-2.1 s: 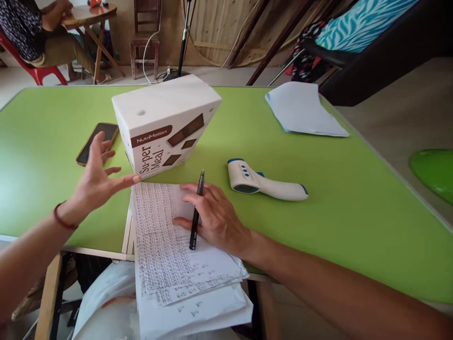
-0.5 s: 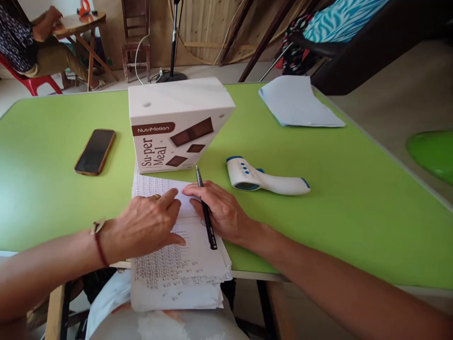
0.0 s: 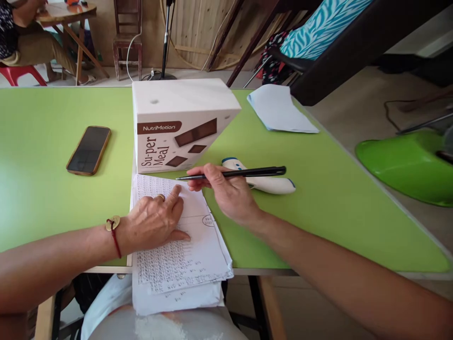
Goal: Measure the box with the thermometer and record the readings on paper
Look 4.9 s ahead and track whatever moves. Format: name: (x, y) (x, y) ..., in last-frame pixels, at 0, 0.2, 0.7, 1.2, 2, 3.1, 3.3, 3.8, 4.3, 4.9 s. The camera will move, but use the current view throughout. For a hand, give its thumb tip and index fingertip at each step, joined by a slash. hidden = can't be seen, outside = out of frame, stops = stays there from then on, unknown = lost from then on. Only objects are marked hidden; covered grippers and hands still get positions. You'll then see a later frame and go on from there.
black pen: (234, 174) (233, 171) (222, 184) (219, 185) (218, 185) (221, 184) stops
right hand: (201, 166)/(190, 178) (188, 174)/(190, 174) (185, 180)/(190, 186) (182, 180)/(187, 186) (183, 181)/(188, 187) (185, 181)/(189, 186) stops

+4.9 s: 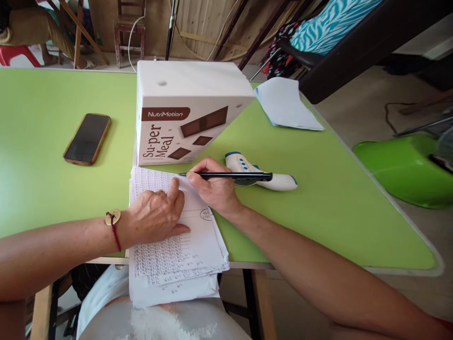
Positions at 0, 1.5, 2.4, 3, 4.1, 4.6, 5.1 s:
white Super Meal box: (189, 112) (182, 114) (184, 128) (184, 129) (187, 128) (179, 108) (184, 111)
black pen: (228, 176) (175, 225) (175, 225) (175, 225) (175, 225) (175, 225) (185, 215)
white and blue infrared thermometer: (258, 174) (246, 168) (201, 197) (200, 199) (229, 174) (231, 167) (241, 169)
left hand: (183, 227)/(172, 198) (160, 158)/(144, 118) (163, 155)/(150, 139) (162, 158)/(148, 140) (155, 167)/(145, 139) (155, 158)/(142, 122) (159, 156)/(141, 126)
right hand: (188, 172)/(193, 176) (249, 180)/(242, 172) (185, 211)/(189, 203) (181, 212)/(189, 211) (217, 202)/(213, 189) (240, 180)/(231, 169) (208, 196)/(206, 205)

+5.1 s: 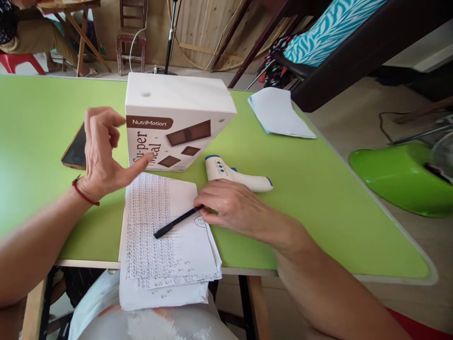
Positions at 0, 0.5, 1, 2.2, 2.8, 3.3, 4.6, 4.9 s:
black pen: (178, 220) (234, 186) (218, 192) (214, 193) (215, 192) (215, 192) (218, 192) (223, 195)
left hand: (154, 162)/(137, 134) (169, 233)/(159, 198) (170, 236)/(158, 202) stops
right hand: (202, 202)/(201, 211) (193, 183)/(190, 182) (183, 184)/(185, 186) (182, 186)/(184, 190) (182, 186)/(185, 190) (184, 185)/(186, 190) (187, 184)/(188, 189) (189, 183)/(191, 190)

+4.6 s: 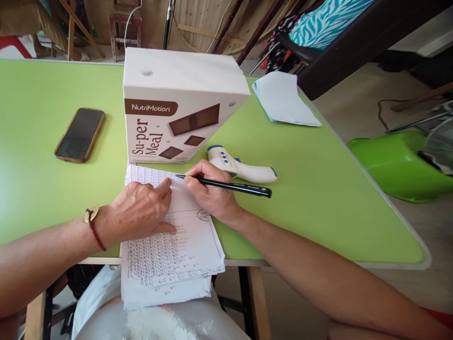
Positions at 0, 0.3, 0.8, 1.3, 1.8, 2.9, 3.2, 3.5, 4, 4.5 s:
white Super Meal box: (180, 106) (180, 106) (180, 106) (176, 110) (170, 108) (187, 137) (187, 136) (188, 137) (187, 135) (163, 105)
black pen: (225, 185) (231, 188) (183, 206) (159, 206) stops
white and blue infrared thermometer: (239, 167) (239, 167) (239, 167) (239, 167) (230, 151) (195, 215) (195, 214) (198, 215) (198, 214) (225, 163)
left hand: (171, 230)/(158, 198) (171, 230)/(158, 198) (156, 163)/(148, 166) (150, 153)/(123, 101) (147, 147)/(118, 104) (157, 178)/(154, 132) (157, 179)/(154, 134) (158, 179)/(154, 131) (157, 178)/(154, 129) (146, 151)/(122, 97)
right hand: (189, 177)/(189, 182) (191, 176)/(193, 182) (203, 183)/(194, 188) (215, 175)/(204, 174) (227, 169)/(236, 162) (178, 240)/(182, 218) (176, 240)/(181, 218) (179, 239)/(185, 221) (178, 238)/(185, 219) (224, 185)/(221, 169)

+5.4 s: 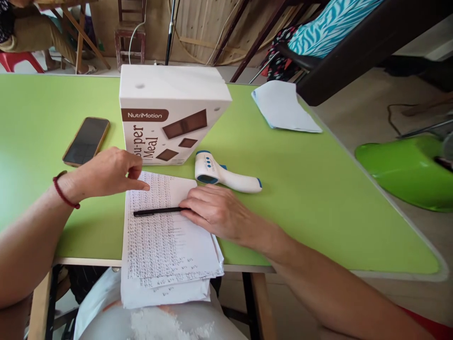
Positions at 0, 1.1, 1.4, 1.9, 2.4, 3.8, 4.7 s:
black pen: (163, 211) (218, 191) (217, 191) (218, 191) (219, 191) (221, 188) (235, 206)
left hand: (144, 187)/(124, 182) (160, 206)/(162, 188) stops
right hand: (180, 209)/(181, 212) (182, 184)/(189, 188) (183, 185)/(188, 189) (185, 184)/(190, 189) (186, 185)/(190, 190) (189, 183)/(192, 187) (197, 184)/(198, 189)

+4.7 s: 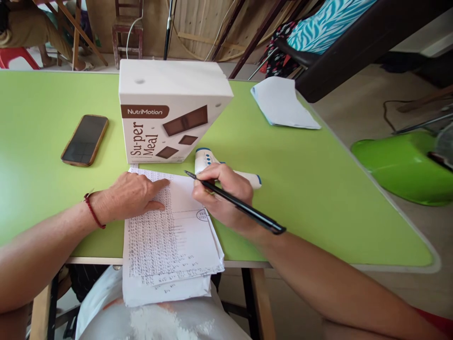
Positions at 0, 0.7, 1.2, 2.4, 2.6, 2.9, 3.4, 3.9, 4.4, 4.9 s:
white Super Meal box: (171, 110) (170, 114) (172, 117) (184, 139) (185, 139) (184, 139) (174, 106) (164, 113) (168, 111) (168, 111)
black pen: (236, 203) (166, 222) (166, 222) (166, 222) (166, 222) (166, 222) (166, 222) (166, 222) (173, 216) (276, 185)
white and blue infrared thermometer: (214, 163) (212, 168) hidden (217, 182) (218, 182) (219, 183) (235, 155) (212, 162) (223, 166) (223, 166)
left hand: (157, 204)/(162, 184) (150, 147)/(128, 105) (149, 150)/(132, 123) (163, 174)/(150, 142) (164, 173)/(152, 143) (160, 174)/(149, 142) (152, 157)/(138, 116) (144, 152)/(129, 115) (162, 171)/(158, 171) (159, 196)/(164, 189)
right hand: (197, 181)/(198, 186) (217, 181)/(207, 168) unknown

